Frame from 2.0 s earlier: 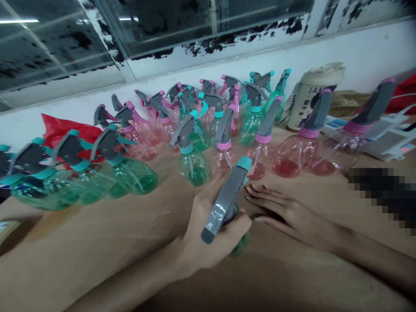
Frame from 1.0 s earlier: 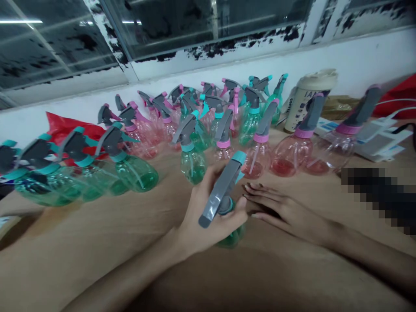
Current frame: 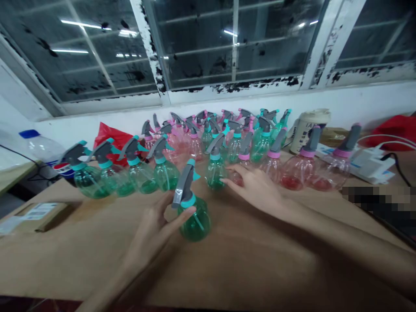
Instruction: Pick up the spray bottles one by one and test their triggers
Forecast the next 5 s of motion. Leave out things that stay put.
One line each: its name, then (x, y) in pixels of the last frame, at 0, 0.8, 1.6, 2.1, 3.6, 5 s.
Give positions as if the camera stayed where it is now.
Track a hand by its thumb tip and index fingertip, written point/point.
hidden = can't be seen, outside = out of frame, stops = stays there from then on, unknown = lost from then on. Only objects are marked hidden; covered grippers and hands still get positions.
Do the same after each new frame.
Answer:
green spray bottle with grey and teal trigger: (220, 193) (189, 179) (189, 168) (189, 166) (190, 161) (190, 161)
green spray bottle with grey and teal trigger: (215, 163) (216, 167) (224, 184) (236, 202) (257, 199) (252, 202)
right hand: (227, 179)/(228, 169) (210, 170)/(219, 161) (219, 192)/(230, 178) (232, 213)/(242, 190) (255, 223)/(259, 190) (278, 210)/(271, 201)

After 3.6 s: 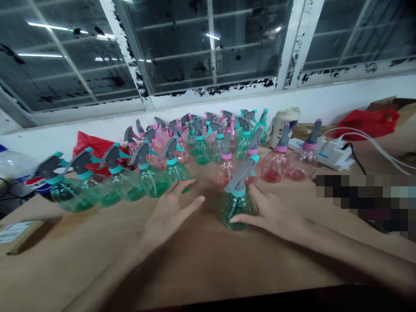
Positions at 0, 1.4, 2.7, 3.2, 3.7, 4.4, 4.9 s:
left hand: (198, 197)/(194, 181) (238, 192)/(245, 185) (237, 191)/(247, 179) (237, 192)/(245, 184) (238, 190)/(245, 181) (239, 185)/(244, 188) (235, 190)/(238, 185)
right hand: (236, 218)/(240, 187) (259, 205)/(253, 196) (256, 208)/(248, 189) (255, 211)/(246, 198) stops

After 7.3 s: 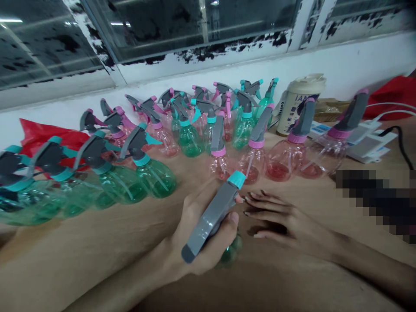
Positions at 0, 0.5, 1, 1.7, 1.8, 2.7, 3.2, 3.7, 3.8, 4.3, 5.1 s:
right hand: (260, 237)/(246, 215) (261, 232)/(246, 215) (261, 228)/(246, 210) (263, 228)/(246, 210) (263, 228)/(246, 209) (266, 230)/(247, 209) (266, 230)/(247, 210) (266, 229)/(247, 209) (266, 229)/(247, 209) (266, 229)/(247, 208) (260, 230)/(245, 207)

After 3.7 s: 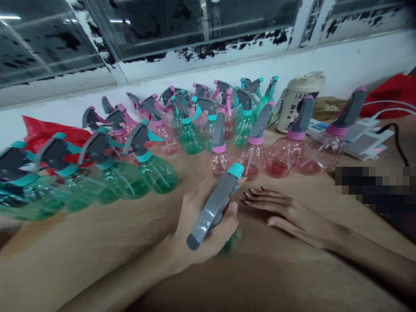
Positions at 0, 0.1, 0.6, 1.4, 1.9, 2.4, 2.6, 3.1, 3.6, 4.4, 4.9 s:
green spray bottle with grey and teal trigger: (222, 218) (222, 217) (221, 219) (219, 221) (218, 230) (160, 217) (168, 202) (186, 172) (182, 162) (182, 156) (182, 156)
pink spray bottle with grey and pink trigger: (219, 152) (219, 152) (219, 152) (219, 152) (219, 152) (216, 158) (218, 165) (243, 202) (247, 204) (240, 206) (239, 262)
left hand: (232, 203)/(240, 191) (232, 202)/(243, 186) (234, 205)/(244, 202) (247, 226)/(236, 185) (220, 238)/(216, 213) (151, 223)/(152, 204) (167, 199)/(162, 195) (190, 165)/(184, 162) (185, 156)/(164, 131) (197, 212)/(181, 174) (258, 218)/(251, 182)
right hand: (265, 222)/(246, 204) (264, 223)/(246, 204) (264, 222)/(246, 203) (259, 223)/(245, 202) (238, 179)/(236, 162) (206, 163)/(221, 154) (208, 172)/(223, 160) (236, 218)/(246, 192) (238, 218)/(256, 206) (228, 233)/(243, 203) outside/(223, 221)

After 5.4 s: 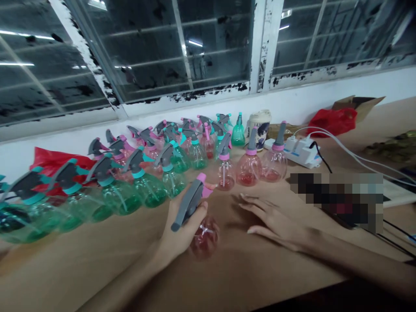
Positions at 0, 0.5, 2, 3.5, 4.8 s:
pink spray bottle with grey and pink trigger: (199, 220) (203, 198) (195, 189) (196, 189) (192, 187)
left hand: (204, 200)/(211, 194) (210, 186)/(212, 184) (202, 189)/(207, 175) (203, 188)/(208, 175) (202, 185)/(208, 177)
right hand: (249, 232)/(240, 205) (243, 232)/(235, 213) (229, 218)/(222, 204) (229, 214)/(222, 202) (233, 218)/(224, 205)

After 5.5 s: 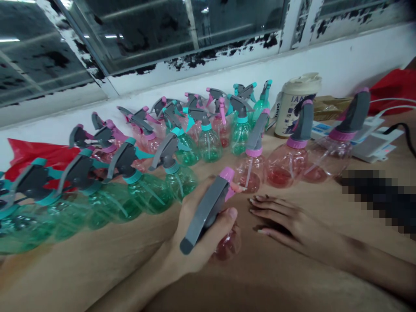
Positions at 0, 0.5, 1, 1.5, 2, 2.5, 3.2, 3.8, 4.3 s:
pink spray bottle with grey and pink trigger: (218, 221) (218, 222) (218, 220) (218, 220) (218, 221) (217, 219) (217, 220) (217, 220) (221, 230)
left hand: (229, 210)/(235, 196) (230, 209)/(237, 208) (229, 207)/(237, 190) (230, 204)/(232, 206) (229, 206)/(236, 208) (229, 204)/(240, 204) (231, 203)/(236, 198) (238, 208)/(237, 183) (248, 221)/(231, 176)
right hand: (264, 233)/(250, 214) (263, 232)/(250, 214) (264, 233)/(250, 214) (264, 232)/(250, 214) (264, 233)/(250, 214) (264, 233)/(251, 214) (264, 233)/(250, 213) (264, 232)/(250, 211) (233, 266)/(232, 207)

